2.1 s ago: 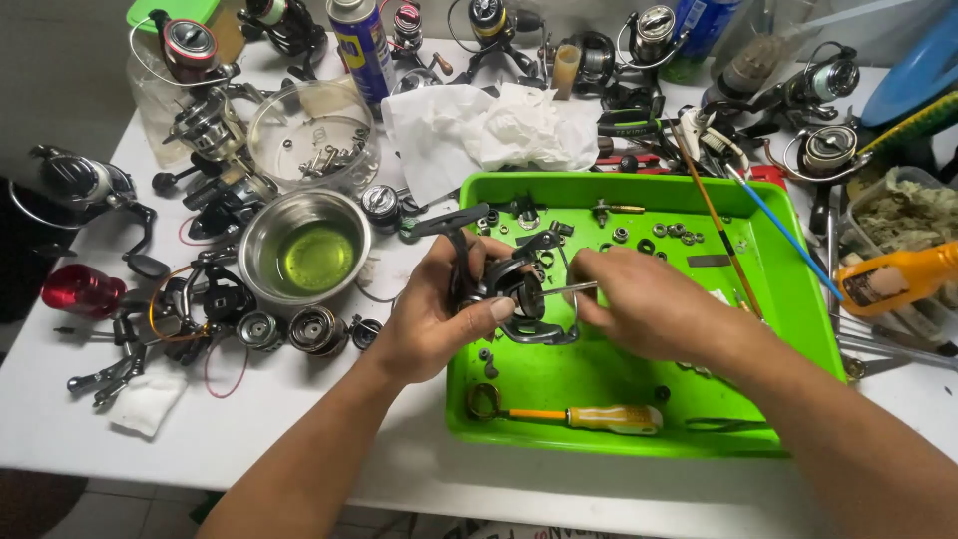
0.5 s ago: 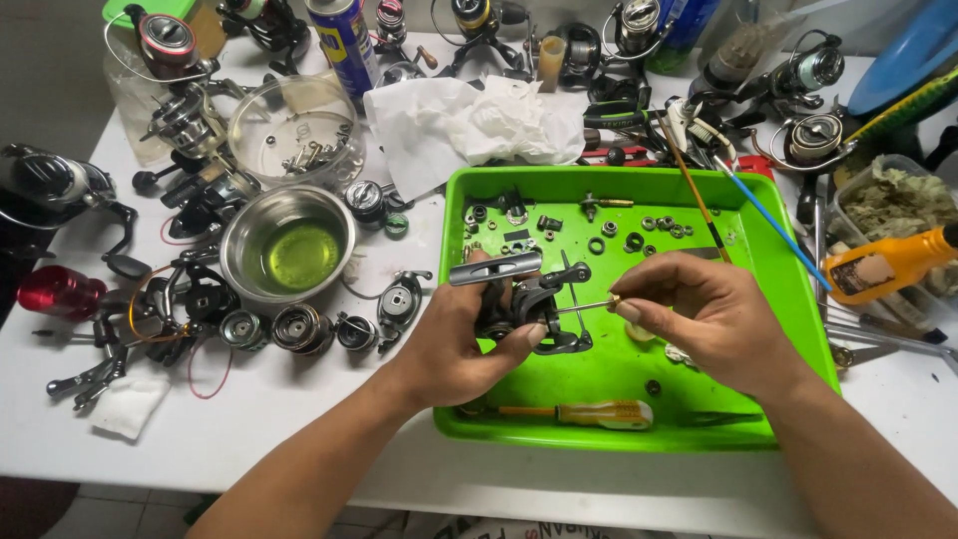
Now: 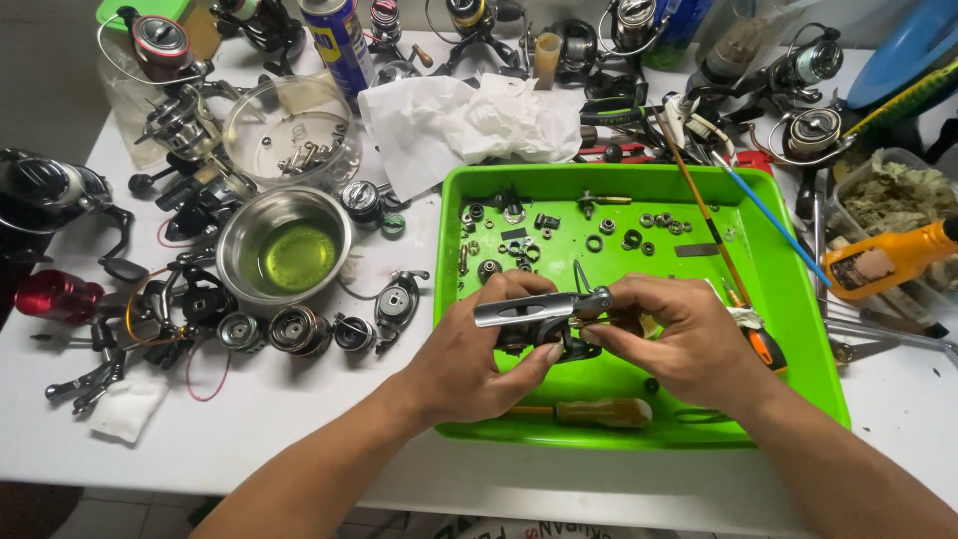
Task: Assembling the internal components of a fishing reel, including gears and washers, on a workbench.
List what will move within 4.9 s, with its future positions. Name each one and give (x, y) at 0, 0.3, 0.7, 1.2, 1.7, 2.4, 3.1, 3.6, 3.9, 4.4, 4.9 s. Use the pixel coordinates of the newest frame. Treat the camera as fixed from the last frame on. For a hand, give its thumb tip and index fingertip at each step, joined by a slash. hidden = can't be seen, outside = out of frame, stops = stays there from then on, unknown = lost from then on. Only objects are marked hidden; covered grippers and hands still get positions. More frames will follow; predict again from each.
left hand: (554, 347)/(531, 315) (553, 347)/(532, 319) (553, 349)/(531, 321) (552, 346)/(536, 318) (553, 348)/(535, 316) (551, 350)/(538, 318) (556, 355)/(537, 324) (552, 357)/(534, 327) (553, 358)/(535, 328) (557, 363)/(537, 329) (554, 367)/(537, 330)
right hand: (598, 332)/(586, 313) (591, 331)/(584, 309) (586, 334)/(577, 318) (583, 342)/(576, 319) (584, 341)/(577, 323) (584, 346)/(583, 328) (589, 347)/(579, 323) (593, 344)/(582, 330) (593, 345)/(581, 326) (590, 343)/(577, 332) (585, 344)/(579, 326)

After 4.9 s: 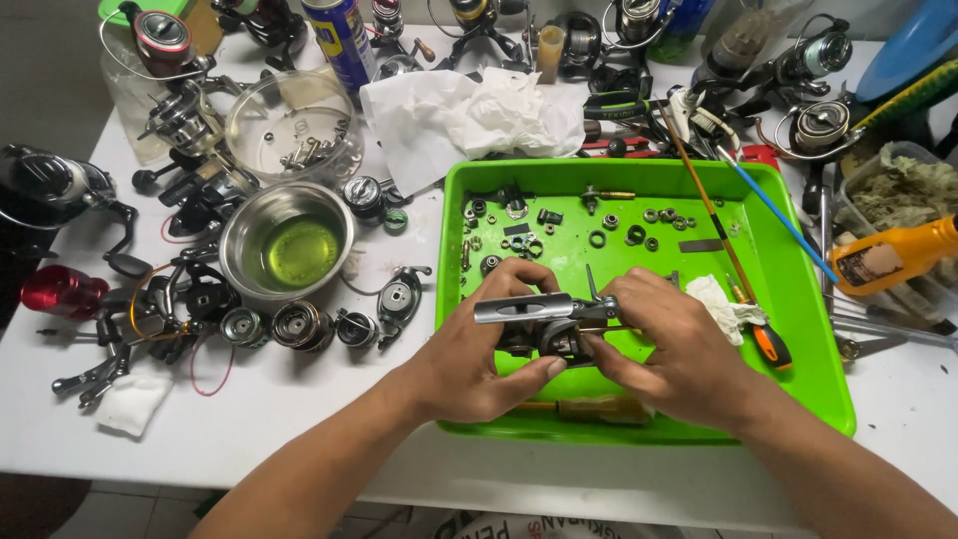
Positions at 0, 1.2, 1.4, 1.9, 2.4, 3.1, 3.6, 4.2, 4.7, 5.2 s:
dark grey spinning reel body: (545, 331) (539, 330) (538, 331) (540, 330) (537, 328) (542, 328) (538, 339) (534, 341) (521, 322) (505, 314)
left hand: (557, 362)/(540, 325) (554, 369)/(554, 320) (551, 366)/(542, 321) (545, 363)/(548, 308) (545, 357)/(549, 306) (555, 371)/(552, 311) (549, 366)/(552, 314) (547, 368)/(549, 313) (508, 295)/(502, 293) (483, 280)/(485, 258)
right hand: (588, 340)/(583, 322) (583, 347)/(574, 348) (579, 352)/(578, 340) (578, 354)/(572, 343) (578, 349)/(573, 344) (581, 352)/(575, 337) (583, 366)/(592, 343) (587, 390)/(582, 355) (610, 375)/(598, 361) (620, 351)/(623, 343)

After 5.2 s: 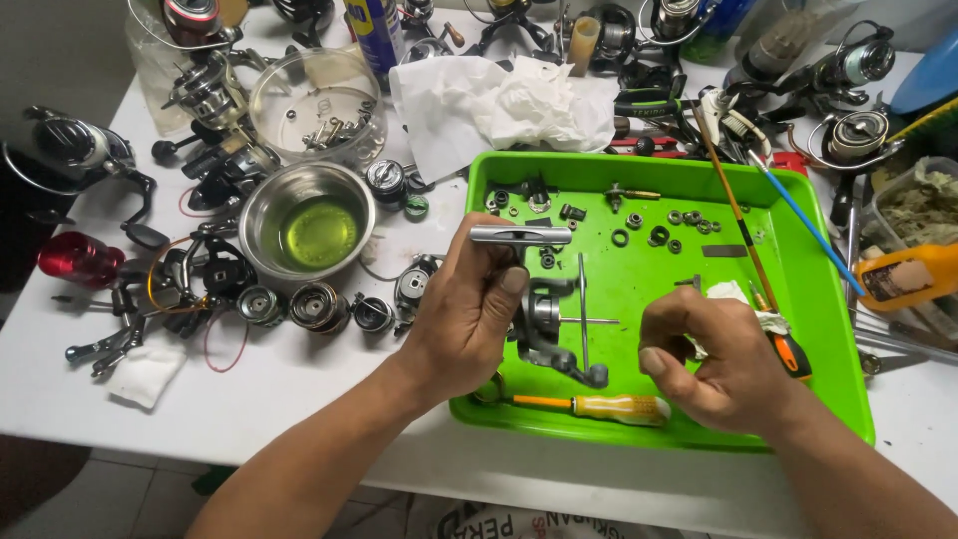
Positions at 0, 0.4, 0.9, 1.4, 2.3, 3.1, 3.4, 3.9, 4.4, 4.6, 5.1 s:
dark grey spinning reel body: (536, 308) (553, 318) (567, 342) (564, 340) (550, 319) (540, 318) (548, 325) (539, 328) (536, 312) (541, 314) (545, 319)
left hand: (517, 273)/(517, 250) (537, 278)/(549, 277) (556, 289)/(562, 298) (556, 291)/(561, 295) (530, 263)/(551, 274) (522, 259)/(530, 272) (538, 278)/(550, 276) (531, 288)/(542, 273) (512, 272)/(519, 255) (530, 281)/(524, 259) (537, 288)/(525, 284)
right hand: (647, 353)/(648, 345) (600, 354)/(610, 324) (603, 372)/(610, 352) (595, 366)/(612, 347) (661, 396)/(647, 367) (612, 388)/(579, 360) (615, 346)/(607, 282) (660, 348)/(610, 350) (648, 349)/(649, 381) (632, 339)/(644, 309) (617, 340)/(606, 303)

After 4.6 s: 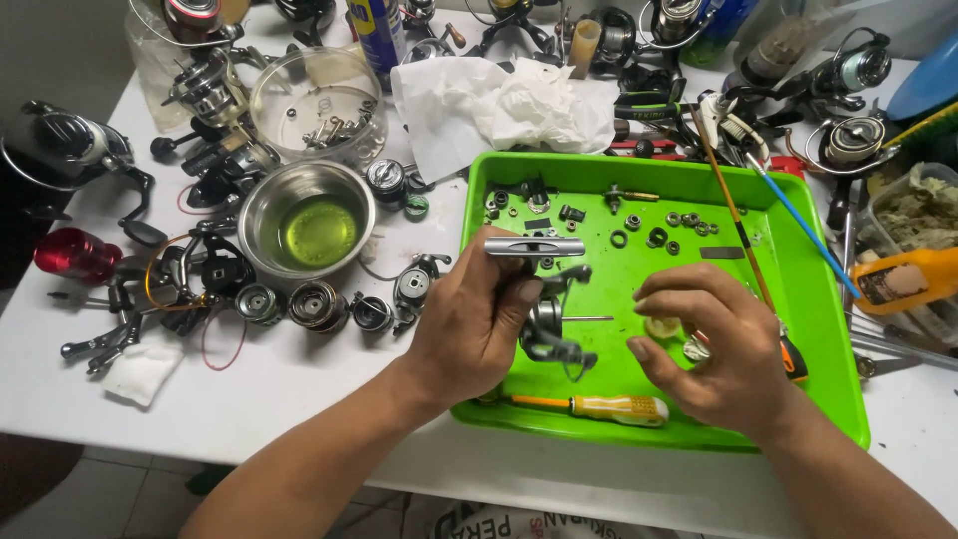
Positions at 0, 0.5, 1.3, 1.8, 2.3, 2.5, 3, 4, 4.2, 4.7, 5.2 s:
left hand: (530, 282)/(524, 259) (537, 288)/(525, 284) (538, 290)/(536, 261) (539, 292)/(530, 280) (523, 286)/(535, 260) (517, 270)/(512, 256) (516, 287)/(519, 254) (516, 277)/(519, 268) (531, 290)/(525, 281) (499, 282)/(508, 265) (509, 282)/(515, 262)
right hand: (631, 340)/(643, 310) (616, 341)/(606, 304) (647, 325)/(641, 297) (636, 355)/(599, 332) (618, 369)/(584, 361) (611, 359)/(610, 347) (625, 387)/(670, 404) (635, 373)/(616, 342) (648, 333)/(640, 268) (620, 360)/(665, 387) (631, 361)/(634, 371)

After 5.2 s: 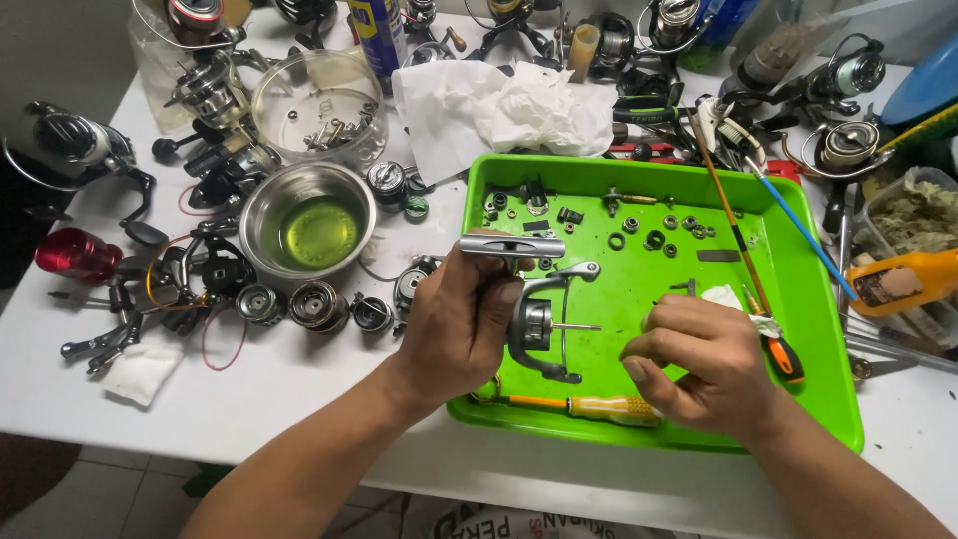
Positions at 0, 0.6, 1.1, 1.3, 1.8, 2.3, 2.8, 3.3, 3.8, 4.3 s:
dark grey spinning reel body: (531, 314) (533, 320) (552, 332) (546, 326) (533, 319) (527, 311) (494, 237) (506, 232) (498, 206) (502, 207)
left hand: (507, 283)/(513, 264) (514, 281)/(521, 264) (552, 299)/(536, 299) (539, 288)/(525, 283) (512, 281)/(514, 257) (506, 273)/(514, 253) (469, 224)/(462, 226) (516, 258)/(498, 217) (502, 238)/(488, 184) (502, 229)/(496, 170)
right hand: (628, 362)/(631, 372) (622, 362)/(625, 340) (614, 348)/(628, 341) (615, 346)/(615, 325) (619, 381)/(662, 403) (620, 369)/(659, 396) (741, 282)/(695, 329) (695, 295)/(682, 337) (678, 289)/(683, 322) (652, 296)/(661, 325)

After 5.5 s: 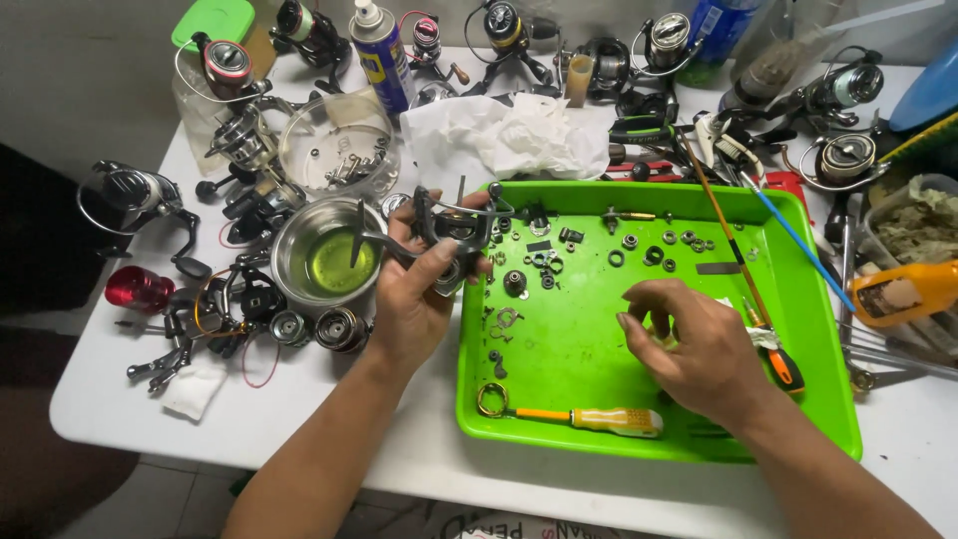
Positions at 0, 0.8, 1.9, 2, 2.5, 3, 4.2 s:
dark grey spinning reel body: (442, 238) (418, 262) (259, 232) (261, 226) (314, 235) (434, 279) (483, 309)
black and silver reel spool: (395, 207) (395, 207) (395, 207) (403, 221) (431, 185) (596, 313) (634, 305)
small brass nut: hidden (432, 248) (269, 224) (273, 219) (324, 227) (449, 272) (498, 305)
left hand: (450, 252)/(439, 202) (401, 289)/(404, 222) (161, 240)/(223, 213) (168, 234)/(223, 213) (216, 231)/(286, 208) (373, 233)/(429, 240) (437, 258)/(485, 270)
right hand: (628, 322)/(628, 299) (634, 317)/(633, 292) (417, 251)/(406, 208) (390, 241)/(401, 207) (432, 213)/(436, 180) (592, 340)/(589, 292) (641, 258)/(599, 290)

